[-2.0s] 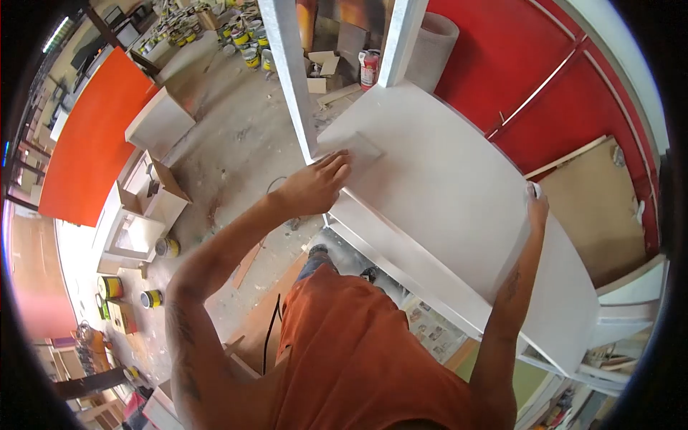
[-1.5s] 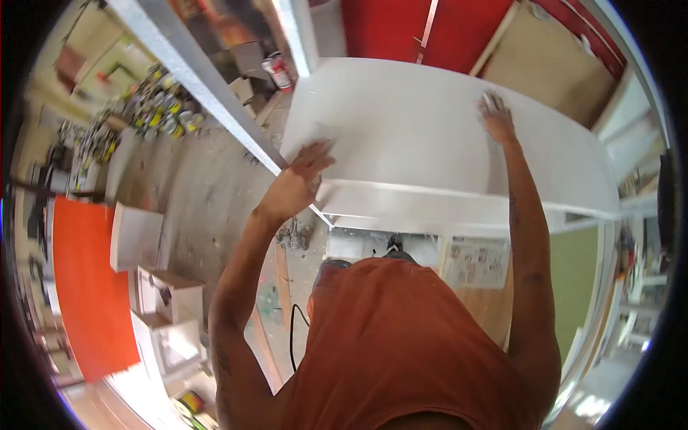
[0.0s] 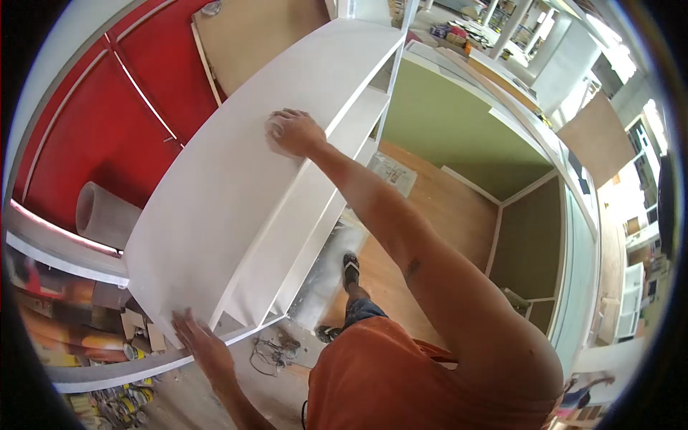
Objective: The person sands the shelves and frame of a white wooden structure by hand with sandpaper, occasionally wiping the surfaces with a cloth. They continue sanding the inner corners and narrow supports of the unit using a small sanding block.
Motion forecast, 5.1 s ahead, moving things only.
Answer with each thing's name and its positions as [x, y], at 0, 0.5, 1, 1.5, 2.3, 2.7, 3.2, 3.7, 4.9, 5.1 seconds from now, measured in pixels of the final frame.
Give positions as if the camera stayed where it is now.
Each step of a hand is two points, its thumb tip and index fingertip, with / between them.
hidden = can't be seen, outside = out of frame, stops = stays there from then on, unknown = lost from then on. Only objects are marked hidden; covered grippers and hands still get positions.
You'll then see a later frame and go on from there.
gray sandpaper sheet: [175, 320] [164, 308] [172, 317] [185, 327] [185, 325] [184, 323] [182, 322] [257, 206] [223, 294] [222, 334]
small white cloth: [275, 129] [276, 128] [277, 125] [279, 124] [279, 124] [279, 124] [278, 126] [257, 167] [309, 295] [315, 307]
left hand: [198, 326]/[187, 310] [183, 311]/[173, 299] [202, 327]/[182, 312] [216, 334]/[187, 322] [218, 285]/[198, 268] [219, 344]/[190, 326] [210, 346]/[184, 325] [270, 232]/[256, 211] [328, 329]/[327, 324] [313, 308]/[312, 305]
right hand: [272, 130]/[273, 121] [274, 131]/[273, 125] [277, 129]/[275, 121] [280, 127]/[277, 119] [279, 136]/[280, 126] [270, 129]/[270, 117] [272, 131]/[268, 122] [268, 160]/[247, 168] [238, 275]/[211, 311] [230, 308]/[209, 339]

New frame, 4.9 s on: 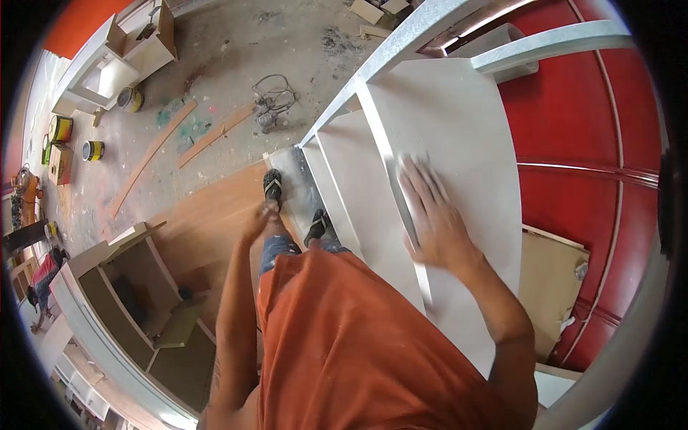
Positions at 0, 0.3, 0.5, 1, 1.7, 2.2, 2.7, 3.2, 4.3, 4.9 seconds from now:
gray sandpaper sheet: [406, 193] [368, 149] [414, 209] [405, 203] [405, 205] [402, 203] [383, 146] hidden [408, 208] [401, 168]
small white cloth: [317, 226] [298, 213] [285, 223] [283, 219] [295, 219] hidden hidden hidden hidden hidden
left hand: [268, 207]/[273, 206] [300, 213]/[302, 210] [291, 220]/[295, 216] [293, 213]/[297, 207] [304, 218]/[306, 209] [287, 216]/[292, 208] [295, 212]/[300, 204] [313, 215]/[315, 206] [323, 235]/[324, 224] [342, 189]/[345, 177]
right hand: [409, 223]/[403, 167] [387, 185]/[376, 130] [411, 230]/[411, 180] [403, 217]/[402, 166] [405, 216]/[404, 168] [401, 217]/[401, 166] [392, 187]/[391, 135] unknown

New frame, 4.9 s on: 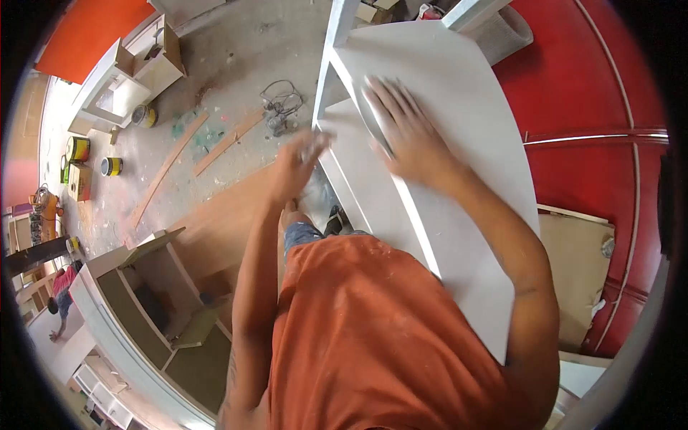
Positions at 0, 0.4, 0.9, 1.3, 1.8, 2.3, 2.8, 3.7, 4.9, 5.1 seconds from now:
gray sandpaper sheet: [374, 116] [401, 24] [423, 48] [433, 21] [423, 8] [426, 13] [377, 24] [395, 21] [435, 25] [417, 6]
small white cloth: hidden [307, 161] [310, 167] [419, 140] [418, 145] [416, 150] [414, 155] [291, 134] hidden hidden
left hand: [325, 148]/[329, 139] [319, 158]/[324, 149] [327, 159]/[333, 144] [432, 135]/[440, 124] [434, 135]/[436, 124] [433, 134]/[434, 126] [422, 144]/[434, 136] [308, 127]/[316, 112] outside outside
right hand: [378, 145]/[377, 94] [390, 47]/[395, 17] [433, 66]/[428, 35] [447, 46]/[432, 26] [438, 35]/[428, 13] [443, 38]/[436, 20] [399, 40]/[396, 18] [400, 45]/[400, 24] [439, 37]/[437, 21] [426, 25]/[424, 9]

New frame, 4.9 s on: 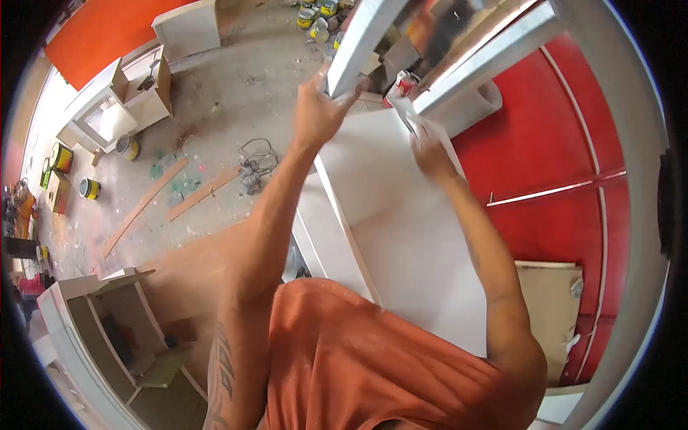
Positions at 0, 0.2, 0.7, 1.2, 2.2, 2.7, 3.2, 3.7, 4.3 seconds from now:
gray sandpaper sheet: [405, 114] [391, 93] [402, 107] [366, 109] [379, 110] [358, 131] [392, 101] [345, 131] [378, 130]
left hand: [365, 81]/[346, 70] [365, 86]/[344, 74] [365, 82]/[345, 71] [362, 82]/[345, 74] [361, 83]/[344, 77] [361, 84]/[346, 79] [363, 79]/[345, 81] [362, 82]/[344, 85] [360, 82]/[347, 75]
right hand: [407, 126]/[407, 110] [397, 113]/[397, 96] [406, 126]/[406, 108] [362, 130]/[359, 112] [381, 147]/[378, 124] [369, 147]/[367, 123] [377, 128]/[380, 106] [357, 156]/[353, 133] [390, 152]/[379, 130]

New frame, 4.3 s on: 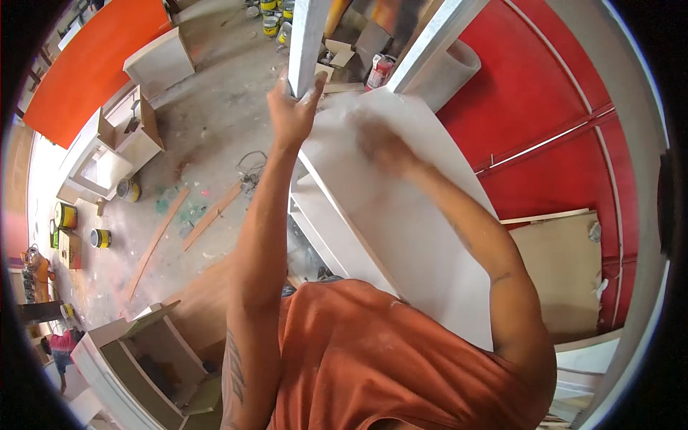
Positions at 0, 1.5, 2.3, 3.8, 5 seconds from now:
gray sandpaper sheet: [355, 116] [329, 133] [356, 182] [406, 108] [410, 104]
left hand: [324, 76]/[311, 72] [325, 76]/[310, 83] [296, 118]/[293, 94] [402, 119]/[409, 101] [408, 118]/[408, 104]
right hand: [371, 135]/[356, 116] [355, 151]/[344, 120] [350, 203]/[350, 168] [446, 306]/[455, 296] [446, 305]/[451, 296]

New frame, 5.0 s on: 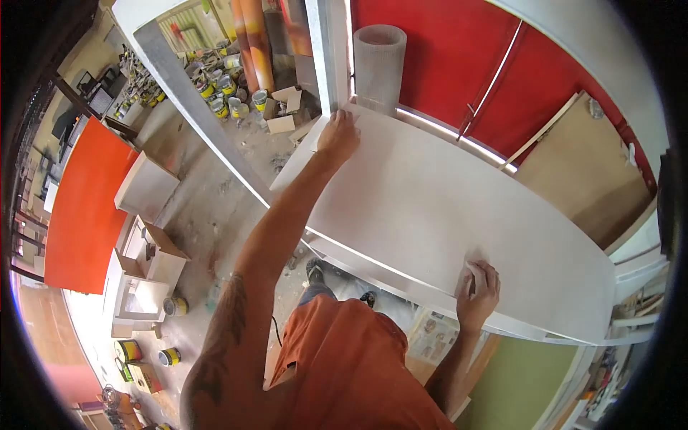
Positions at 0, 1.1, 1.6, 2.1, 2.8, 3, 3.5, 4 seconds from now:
gray sandpaper sheet: [349, 118] [348, 126] [346, 120] [346, 116] [344, 131] [348, 122] [307, 160] [302, 178]
small white cloth: [475, 274] [473, 275] [472, 273] [469, 277] [470, 272] [471, 272] [469, 268] [255, 246]
left hand: [355, 131]/[348, 119] [355, 132]/[347, 130] [355, 132]/[345, 116] [356, 130]/[348, 120] [352, 144]/[340, 126] [354, 133]/[343, 118] [339, 170]/[323, 149] [260, 235]/[262, 223]
right hand: [472, 275]/[472, 265] [469, 276]/[468, 267] [468, 273]/[467, 264] [466, 277]/[465, 268] [468, 276]/[468, 265] [468, 278]/[467, 266] [460, 264]/[462, 255] [293, 224]/[300, 181]

